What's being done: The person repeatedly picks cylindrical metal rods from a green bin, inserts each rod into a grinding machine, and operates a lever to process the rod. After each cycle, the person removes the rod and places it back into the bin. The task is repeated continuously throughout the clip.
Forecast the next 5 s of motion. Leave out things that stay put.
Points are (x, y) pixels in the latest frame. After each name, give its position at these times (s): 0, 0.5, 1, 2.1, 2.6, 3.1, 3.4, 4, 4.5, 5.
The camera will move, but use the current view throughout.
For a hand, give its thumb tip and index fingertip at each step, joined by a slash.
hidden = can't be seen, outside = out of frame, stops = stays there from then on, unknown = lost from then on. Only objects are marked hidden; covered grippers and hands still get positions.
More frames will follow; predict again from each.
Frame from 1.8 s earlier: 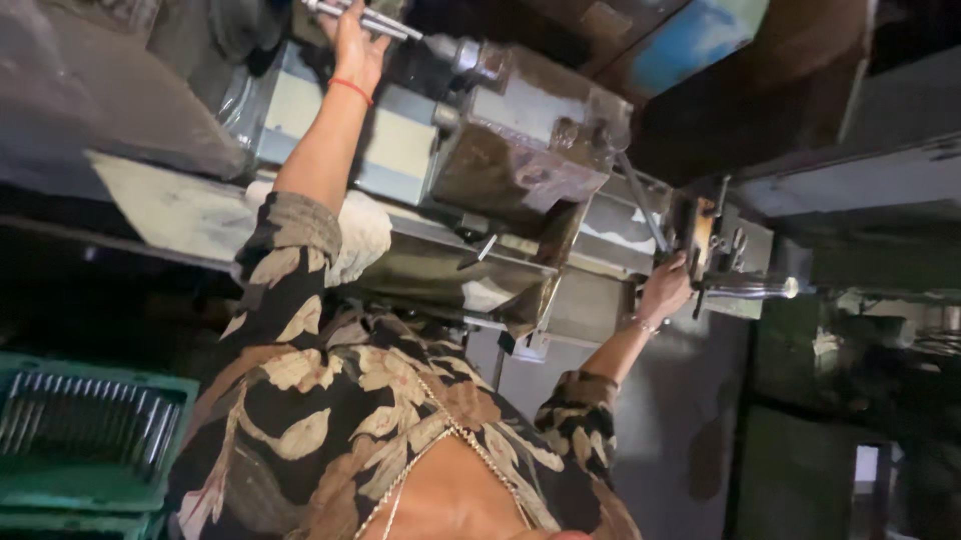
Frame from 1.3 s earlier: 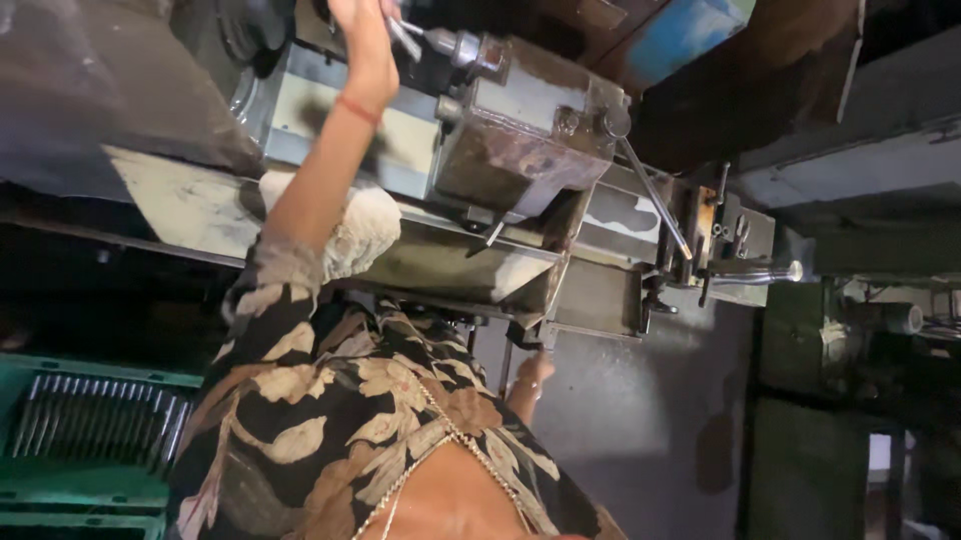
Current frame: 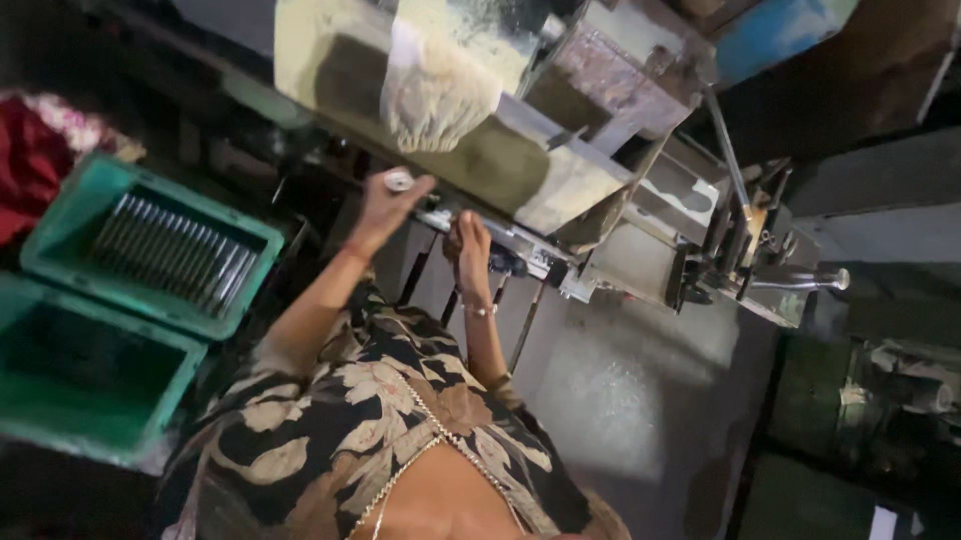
cylindrical steel rod: (396, 181) (381, 223) (284, 251) (235, 288) stops
cylindrical steel rod: hidden hidden hidden hidden hidden hidden (85, 319) (330, 249) (365, 291) (350, 263)
small metal ring clamp (drive dog): (401, 181) (388, 219) (305, 241) (330, 226) (386, 299) (371, 309) (357, 295) (358, 249) (382, 294) (385, 249)
left hand: (426, 180)/(407, 199) (416, 211)/(387, 231) (325, 228)/(291, 242) (272, 264)/(263, 254) (203, 344)/(166, 337) (178, 321)/(164, 331) (96, 301)/(123, 298) (339, 256)/(345, 229) (374, 299)/(388, 277) (390, 251)/(385, 245)
right hand: (469, 213)/(455, 225) (447, 218)/(430, 223) (334, 216)/(318, 223) (350, 233)/(348, 225) (408, 314)/(408, 307) (390, 326)/(392, 318) (377, 311)/(378, 303) (388, 269)/(386, 257) (418, 279)/(400, 289) (414, 277)/(415, 277)

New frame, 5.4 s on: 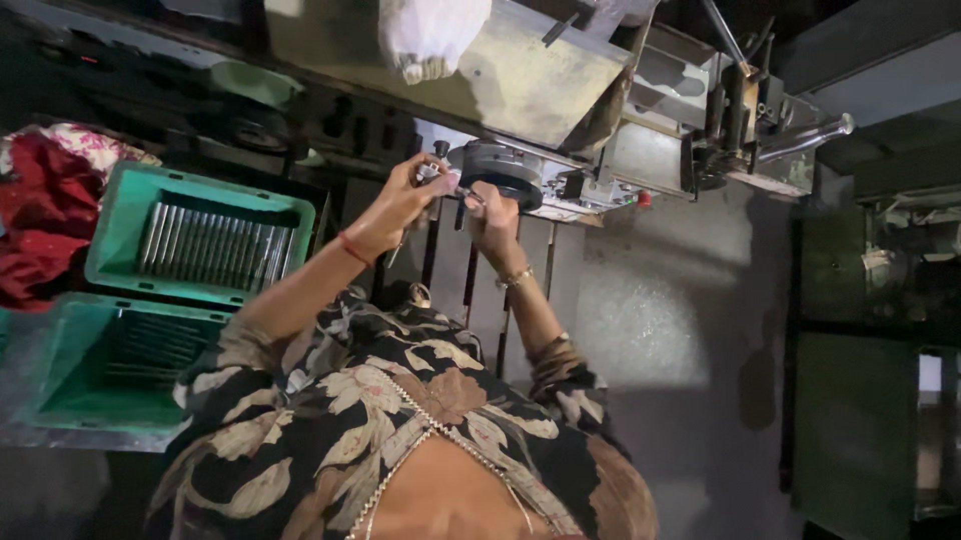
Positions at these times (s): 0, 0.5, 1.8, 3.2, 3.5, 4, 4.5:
steel tailstock lever: (725, 33) (725, 33) (725, 33) (695, 19) (695, 25) stops
cylindrical steel rod: (411, 213) (486, 179) (471, 96) outside outside outside outside
small metal ring clamp (drive dog): (440, 180) (499, 182) (485, 98) outside outside outside outside
left hand: (453, 180)/(445, 182) (519, 184)/(506, 177) (501, 102)/(497, 102) outside outside outside outside
right hand: (465, 198)/(469, 193) (526, 203)/(525, 192) (511, 145)/(497, 159) (743, 36)/(733, 69) (746, 41)/(736, 71) (739, 53)/(732, 78) (753, 42)/(743, 66)

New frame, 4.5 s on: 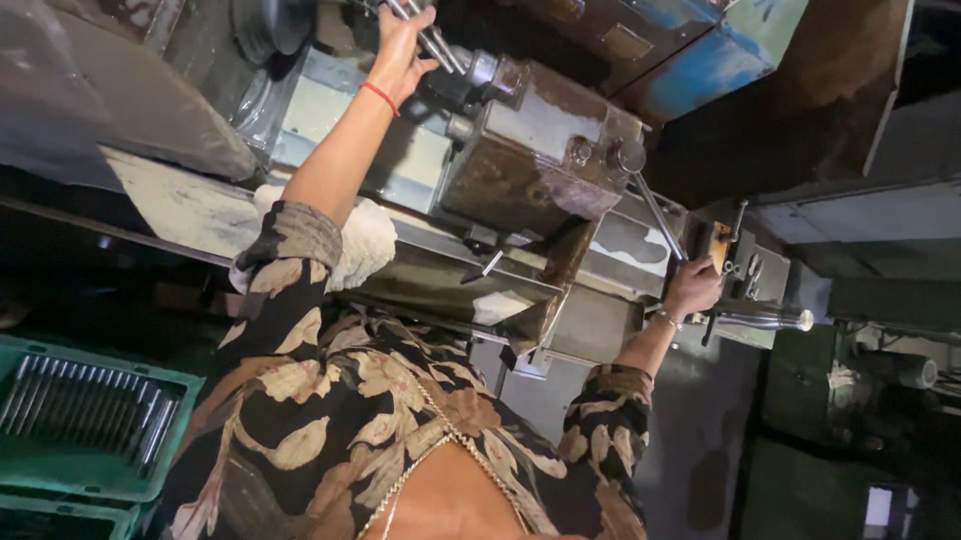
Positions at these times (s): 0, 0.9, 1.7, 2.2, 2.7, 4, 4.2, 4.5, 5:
steel tailstock lever: (658, 214) (661, 215) (650, 222) (659, 224) (664, 233) stops
cylindrical steel rod: (437, 40) (397, 67) (387, 34) (386, 32) (409, 65) (361, 314) (372, 325) (391, 333) (381, 353)
cylindrical steel rod: (422, 37) (387, 57) (397, 30) (399, 27) (421, 45) hidden hidden hidden hidden
small metal ring clamp (drive dog): (393, 8) (339, 36) (354, 10) (354, 5) hidden hidden hidden hidden hidden
small metal ring clamp (drive dog): (357, 22) (360, 31) (337, 14) (334, 11) hidden (339, 292) (345, 299) (354, 310) (348, 338)
flat metal snap gauge: hidden hidden hidden hidden hidden (418, 294) (416, 309) (435, 328) (429, 331)
left hand: outside (369, 8)/(352, 13) outside outside outside/(366, 17) (345, 261)/(356, 243) (367, 285)/(377, 278) (350, 278)/(350, 287) (328, 293)/(328, 290)
right hand: (714, 245)/(704, 259) (716, 244)/(708, 257) (692, 256)/(684, 273) (693, 267)/(697, 261) (561, 355)/(551, 353) (406, 291)/(415, 294) (410, 306)/(416, 307) (428, 336)/(433, 336) (438, 333)/(437, 334)

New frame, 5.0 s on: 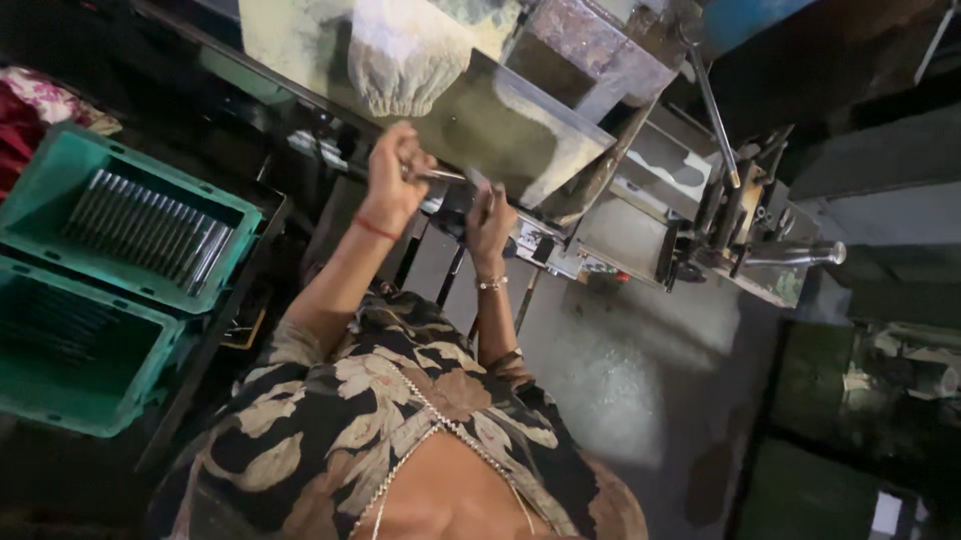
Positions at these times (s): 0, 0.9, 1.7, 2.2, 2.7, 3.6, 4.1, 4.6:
cylindrical steel rod: (438, 174) (274, 154) (111, 189) (224, 249) (215, 265) stops
cylindrical steel rod: hidden hidden hidden hidden hidden outside (282, 190) (377, 217)
small metal ring clamp (drive dog): (405, 168) (287, 154) (125, 182) (222, 146) (316, 222) (314, 233) (328, 187) (395, 217)
left hand: (395, 116)/(395, 115) (303, 132)/(292, 165) (125, 152)/(145, 185) (233, 233)/(227, 217) outside/(1, 254) (6, 266)/(12, 257) (284, 193)/(289, 164) (390, 238)/(392, 209)
right hand: (489, 180)/(485, 189) (349, 146)/(340, 160) (161, 163)/(158, 162) (256, 159)/(257, 151) (336, 228)/(336, 223) (334, 243)/(337, 237) (354, 206)/(355, 197) (424, 231)/(408, 230)

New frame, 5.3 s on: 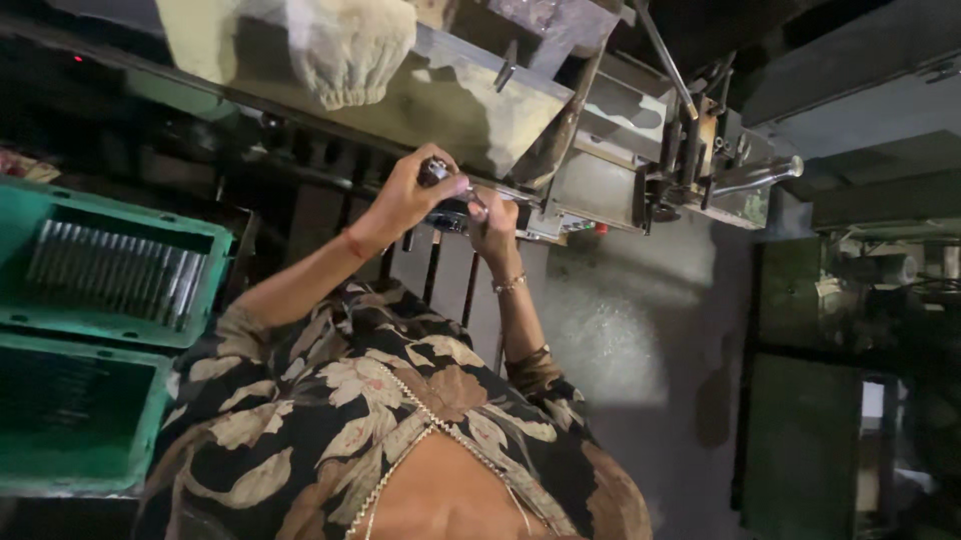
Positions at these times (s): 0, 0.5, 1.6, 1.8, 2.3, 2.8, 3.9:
cylindrical steel rod: (432, 171) (455, 170) (398, 70) (424, 36) outside outside outside
small metal ring clamp (drive dog): (446, 177) (468, 174) (423, 43) (449, 20) outside hidden outside
left hand: (465, 183)/(454, 177) (485, 179)/(473, 168) (439, 43)/(435, 49) (468, 11)/(461, 22) outside outside outside
right hand: (473, 204)/(472, 194) (492, 203)/(485, 188) (447, 82)/(459, 103) (486, 66)/(498, 81) (694, 70)/(695, 98) (693, 89)/(685, 116) (711, 83)/(696, 106)

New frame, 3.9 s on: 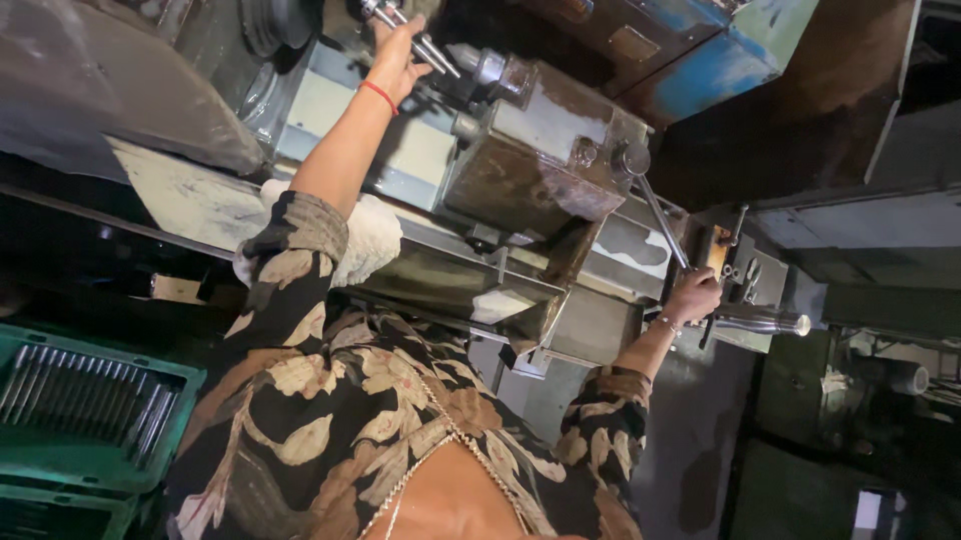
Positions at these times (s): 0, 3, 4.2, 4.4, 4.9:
cylindrical steel rod: (429, 48) (397, 87) (247, 330) (338, 352) (250, 461)
small metal ring clamp (drive dog): (390, 10) (354, 12) (265, 303) (354, 321) (292, 387)
left hand: outside (387, 15)/(376, 38) (292, 296)/(281, 312) (380, 310)/(361, 329) (312, 387)/(269, 398)
right hand: (719, 259)/(702, 270) (542, 366)/(535, 369) (412, 329)/(399, 339) (405, 332)/(394, 347) (335, 351)/(320, 358)

